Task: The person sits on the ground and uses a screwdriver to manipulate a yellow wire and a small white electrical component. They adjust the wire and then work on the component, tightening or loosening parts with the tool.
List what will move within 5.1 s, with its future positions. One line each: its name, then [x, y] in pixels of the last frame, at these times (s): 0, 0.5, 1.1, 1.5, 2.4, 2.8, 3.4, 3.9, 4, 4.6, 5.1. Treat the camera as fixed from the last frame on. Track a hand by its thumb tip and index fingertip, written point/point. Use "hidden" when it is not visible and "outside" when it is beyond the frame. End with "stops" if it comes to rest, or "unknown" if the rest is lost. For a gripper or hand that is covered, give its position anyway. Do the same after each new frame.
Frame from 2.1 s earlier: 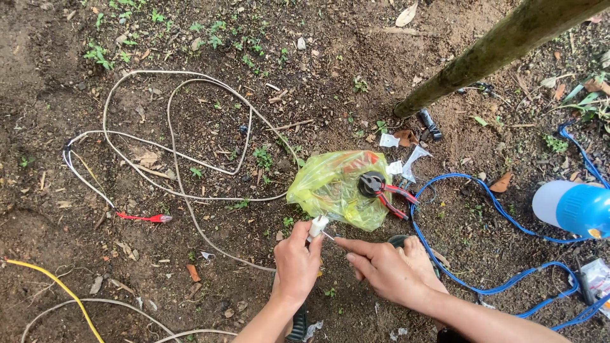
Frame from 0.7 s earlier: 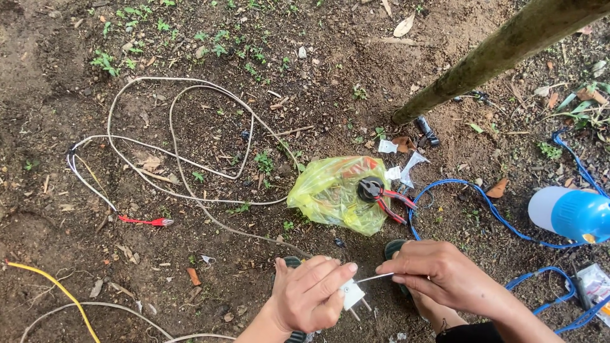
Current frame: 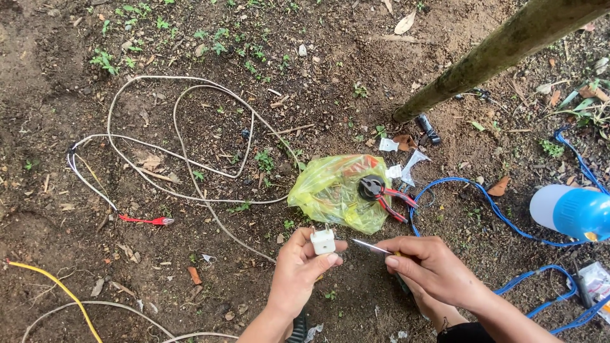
white electrical plug with grey cord: [323, 242] [351, 274] [366, 296] [367, 299] [325, 235] [317, 231] [320, 231] [316, 227] stops
screwdriver with red and yellow handle: [389, 252] [378, 270] [394, 318] [394, 317] [381, 249] [353, 251] [361, 256] [354, 260] [354, 260] [351, 249] [356, 257]
left hand: [333, 258]/[327, 239] [348, 268]/[345, 263] [358, 287]/[351, 293] [366, 294]/[357, 300] [334, 250]/[332, 229] [327, 244]/[323, 231] [325, 239]/[319, 237] [319, 235]/[316, 234] [320, 235]/[316, 233] [323, 235]/[319, 234] [318, 234]/[314, 231]
right hand: [389, 261]/[375, 253] [354, 278]/[355, 267] [381, 300]/[373, 299] [376, 299]/[374, 302] [379, 258]/[367, 242] [369, 268]/[350, 251] [377, 274]/[349, 244] [355, 259]/[335, 244] [354, 257]/[335, 244] [367, 263]/[345, 241] [351, 253]/[335, 242]

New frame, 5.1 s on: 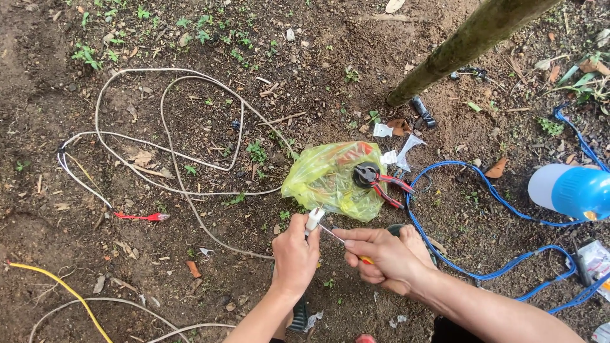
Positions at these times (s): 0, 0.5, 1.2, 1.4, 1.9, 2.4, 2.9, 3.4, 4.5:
white electrical plug with grey cord: [315, 219] [323, 232] [326, 232] [325, 231] [325, 229] [318, 228] [315, 225] [326, 229] [348, 257]
screwdriver with red and yellow handle: [355, 251] [346, 247] [349, 247] [353, 248] [350, 247] [346, 248] [357, 261] [371, 251] [373, 245]
left hand: [315, 227]/[312, 224] [322, 241]/[319, 239] [326, 242]/[324, 238] [328, 243]/[328, 235] [329, 241]/[328, 235] [320, 237]/[317, 237] [317, 232]/[315, 231] [324, 241]/[332, 223] [349, 266]/[346, 247]
right hand: [349, 247]/[334, 234] [360, 258]/[344, 237] [369, 261]/[349, 239] [367, 259]/[355, 242] [369, 263]/[352, 238] [354, 261]/[339, 241] [349, 256]/[331, 242] [371, 255]/[355, 249] [360, 257]/[357, 259]

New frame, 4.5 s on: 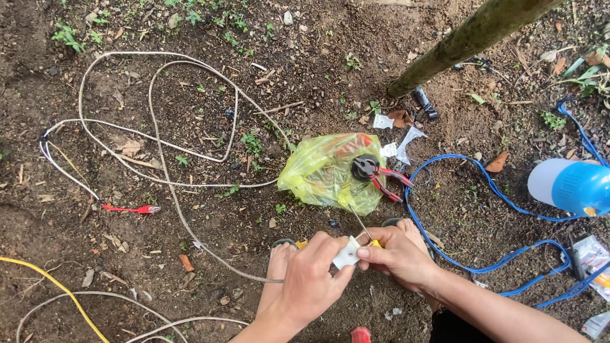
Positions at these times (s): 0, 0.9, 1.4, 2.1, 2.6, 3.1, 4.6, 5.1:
white electrical plug with grey cord: [347, 253] [349, 250] [349, 250] [369, 222] [309, 183] [216, 177] [293, 152] [293, 152]
screwdriver with red and yellow handle: [373, 241] [373, 237] [375, 238] [393, 228] [393, 221] [392, 226] [514, 322] [551, 342]
left hand: [349, 263]/[346, 244] [351, 265]/[347, 239] [349, 263]/[345, 240] [334, 249]/[336, 249] [279, 212]/[284, 206] [210, 208]/[209, 203] [293, 333]/[292, 318] unknown
right hand: [359, 253]/[356, 255] [360, 247]/[357, 250] [362, 257]/[358, 250] [381, 217]/[376, 222] [384, 208]/[370, 211] [382, 215]/[370, 217] [493, 313]/[496, 291] [532, 332]/[537, 308]

